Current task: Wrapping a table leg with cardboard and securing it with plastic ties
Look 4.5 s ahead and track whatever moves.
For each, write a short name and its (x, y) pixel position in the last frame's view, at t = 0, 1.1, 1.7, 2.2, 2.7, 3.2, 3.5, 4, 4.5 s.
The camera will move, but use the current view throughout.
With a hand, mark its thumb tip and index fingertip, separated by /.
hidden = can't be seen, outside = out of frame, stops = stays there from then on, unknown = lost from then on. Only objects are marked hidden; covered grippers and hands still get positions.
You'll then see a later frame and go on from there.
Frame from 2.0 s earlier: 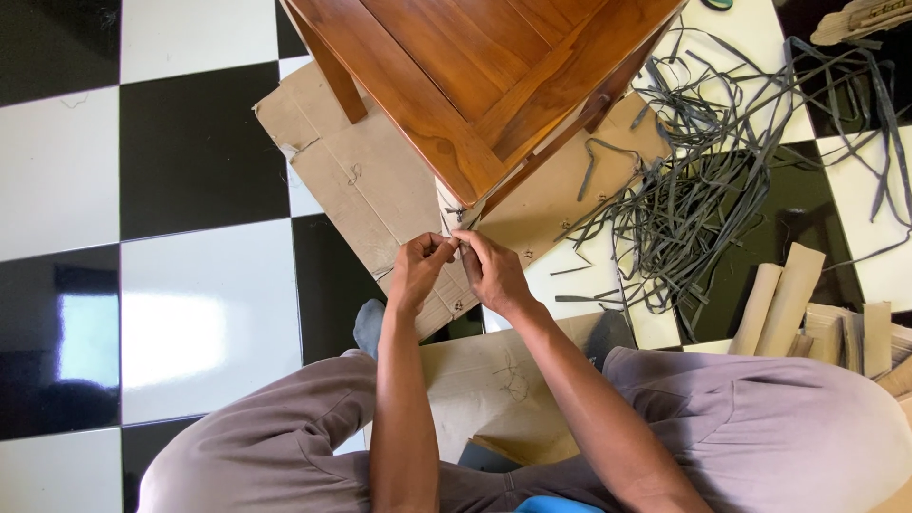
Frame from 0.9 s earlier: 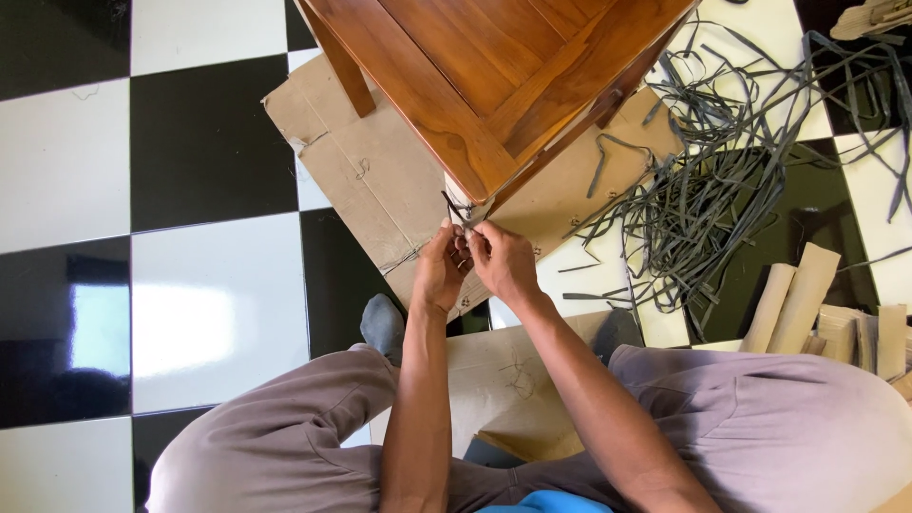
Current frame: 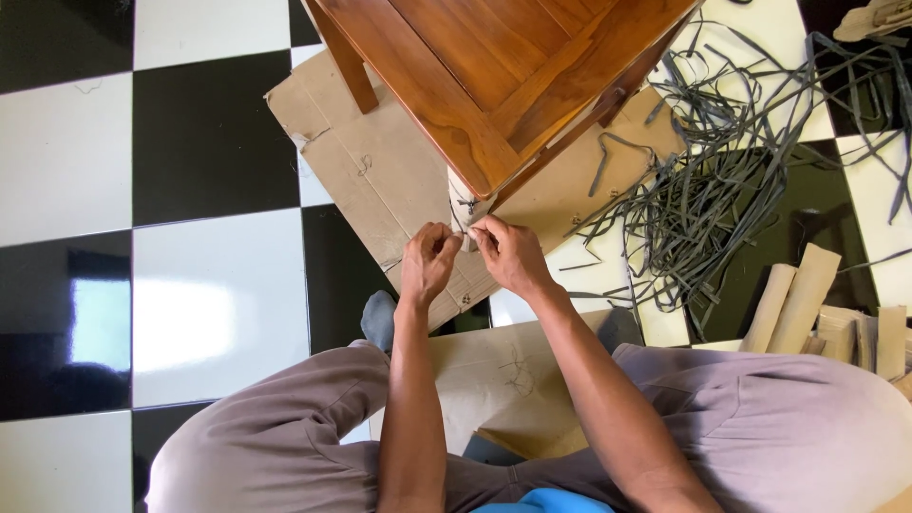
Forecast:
left hand: (461, 239)/(457, 249) (423, 209)/(435, 218) (426, 202)/(432, 212) (448, 224)/(448, 244) (478, 236)/(478, 248) (488, 244)/(485, 252) (492, 249)/(484, 257) (464, 244)/(463, 236) (455, 241)/(462, 234)
right hand: (474, 232)/(473, 236) (503, 209)/(502, 225) (504, 203)/(509, 219) (485, 234)/(482, 229) (490, 244)/(476, 234) (478, 235)/(477, 233) (474, 240)/(478, 235) (475, 234)/(477, 231) (478, 235)/(466, 229)

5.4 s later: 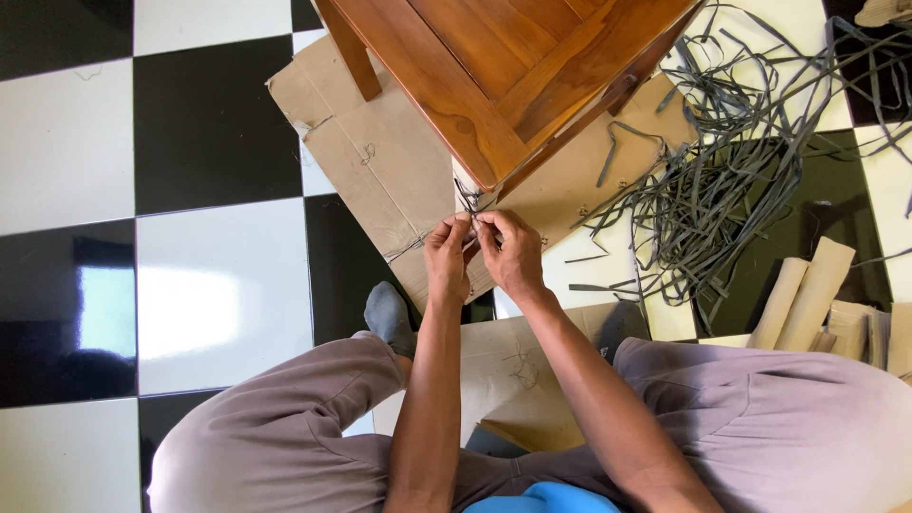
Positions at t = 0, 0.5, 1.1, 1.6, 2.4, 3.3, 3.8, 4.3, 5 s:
left hand: (465, 214)/(469, 219) (468, 218)/(469, 220) (467, 232)/(461, 215) (469, 223)/(466, 220) (476, 223)/(473, 229) (466, 224)/(465, 226) (478, 237)/(476, 237) (526, 290)/(520, 290) (517, 319)/(516, 318)
right hand: (476, 223)/(477, 220) (478, 224)/(471, 218) (477, 231)/(467, 222) (486, 224)/(484, 218) (486, 204)/(483, 218) (488, 197)/(488, 213) (528, 189)/(515, 199) (552, 242)/(555, 240) (582, 269)/(587, 256)

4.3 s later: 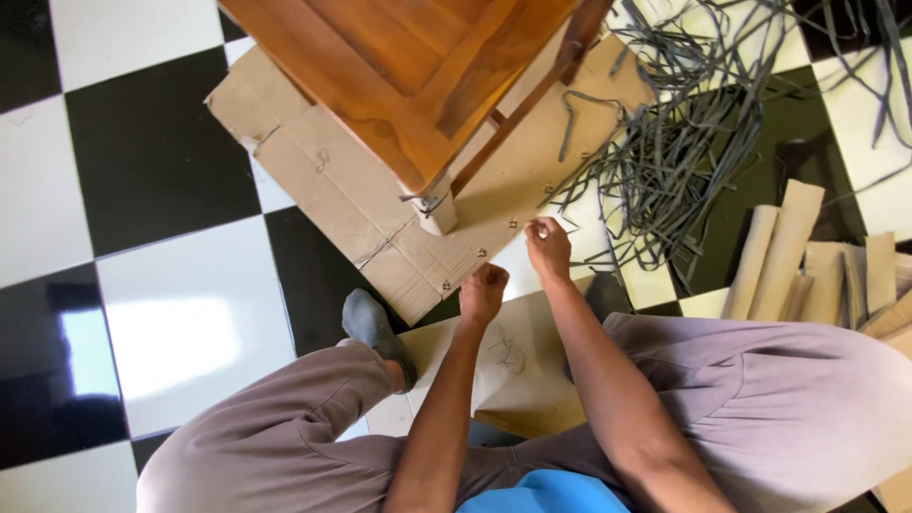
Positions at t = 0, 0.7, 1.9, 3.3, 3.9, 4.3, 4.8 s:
black plastic tie: (570, 228) (568, 228) (482, 246) (467, 180) (459, 186) (456, 189) (397, 174)
left hand: (506, 275)/(501, 276) (502, 305)/(501, 304) (473, 254)/(473, 249) (403, 180)/(412, 179) (417, 175)/(418, 173) (417, 172)/(422, 169) (412, 179)/(421, 174)
right hand: (525, 224)/(528, 221) (561, 247)/(565, 233) (481, 255)/(474, 253) (475, 180)/(475, 180) (468, 174)/(474, 186) stops

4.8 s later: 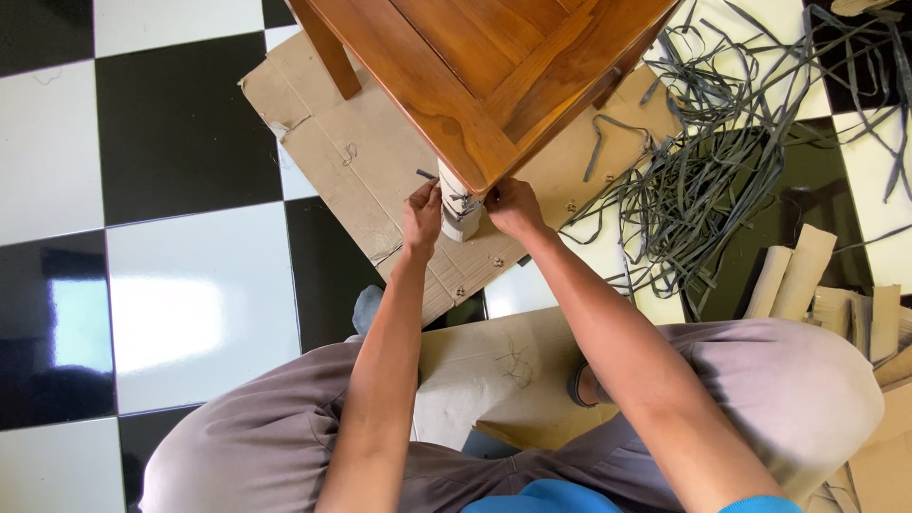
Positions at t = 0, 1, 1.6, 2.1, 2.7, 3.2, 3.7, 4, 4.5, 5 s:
black plastic tie: (430, 177) (462, 232) (464, 254) (467, 257) (469, 260) (459, 243) stops
left hand: (439, 183)/(448, 179) (448, 244)/(446, 242) (465, 245)/(460, 246) (475, 254)/(465, 253) (479, 264)/(475, 260) (461, 250)/(455, 241) (459, 247)/(457, 248) (440, 228)/(454, 235) (435, 227)/(461, 233) (465, 250)/(461, 239)
right hand: (491, 190)/(495, 201) (483, 231)/(482, 235) (468, 252)/(472, 254) (478, 247)/(474, 251) (463, 241)/(480, 238) (470, 244)/(463, 236) (475, 245)/(461, 239) (467, 243)/(466, 244) (469, 242)/(474, 248) (469, 244)/(466, 244)

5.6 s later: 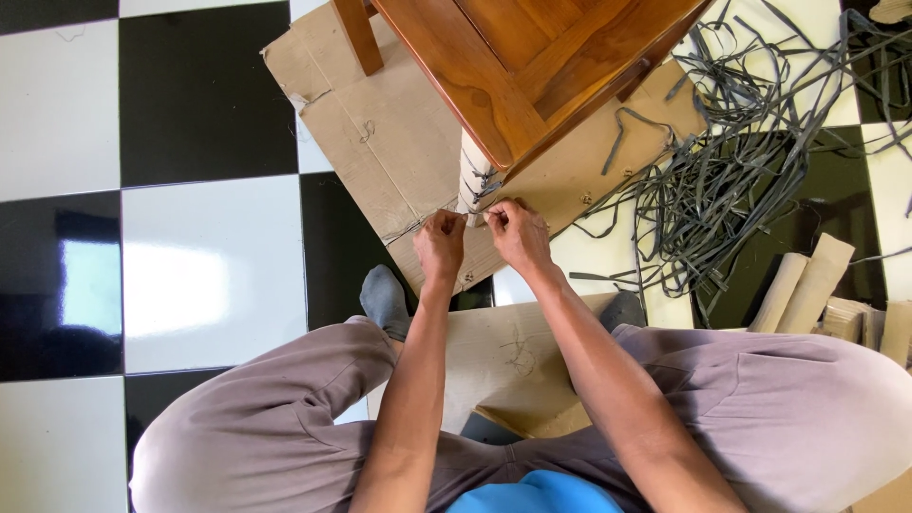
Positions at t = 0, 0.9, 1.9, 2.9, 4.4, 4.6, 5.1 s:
left hand: (464, 221)/(461, 224) (458, 205)/(456, 211) (482, 224)/(480, 228) (474, 227)/(473, 232) (472, 216)/(470, 221) stops

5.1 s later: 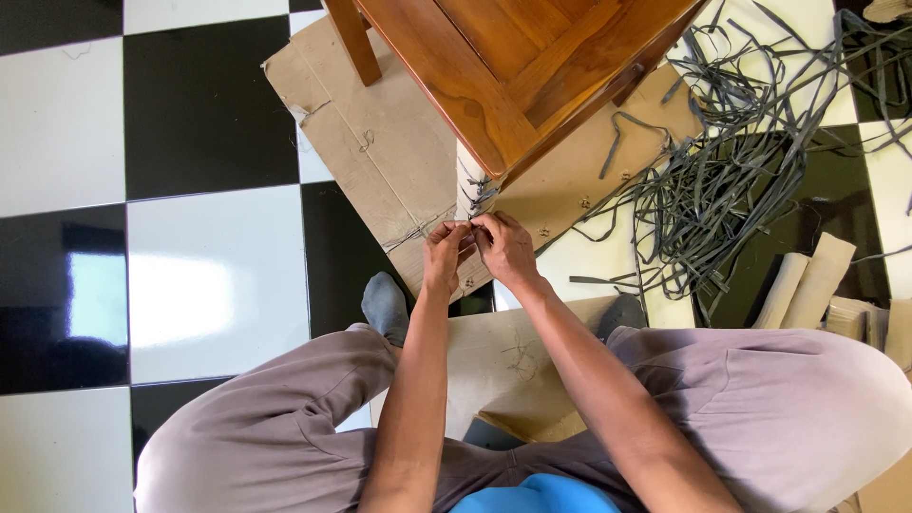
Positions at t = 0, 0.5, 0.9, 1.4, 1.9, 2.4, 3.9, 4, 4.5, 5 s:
left hand: (467, 224)/(464, 227) (468, 224)/(467, 224) (468, 223)/(466, 225) (462, 223)/(463, 228) (465, 218)/(466, 222) (462, 215)/(464, 220) (457, 222)/(461, 226) (458, 227)/(463, 231) (484, 267)/(485, 270) (559, 295)/(557, 292)
right hand: (476, 232)/(471, 225) (477, 233)/(471, 229) (474, 231)/(473, 227) (475, 225)/(476, 221) (472, 221)/(478, 219) (467, 216)/(477, 214) (466, 218)/(470, 213) (464, 215)/(470, 210) (491, 211)/(493, 208) (577, 228)/(576, 225)

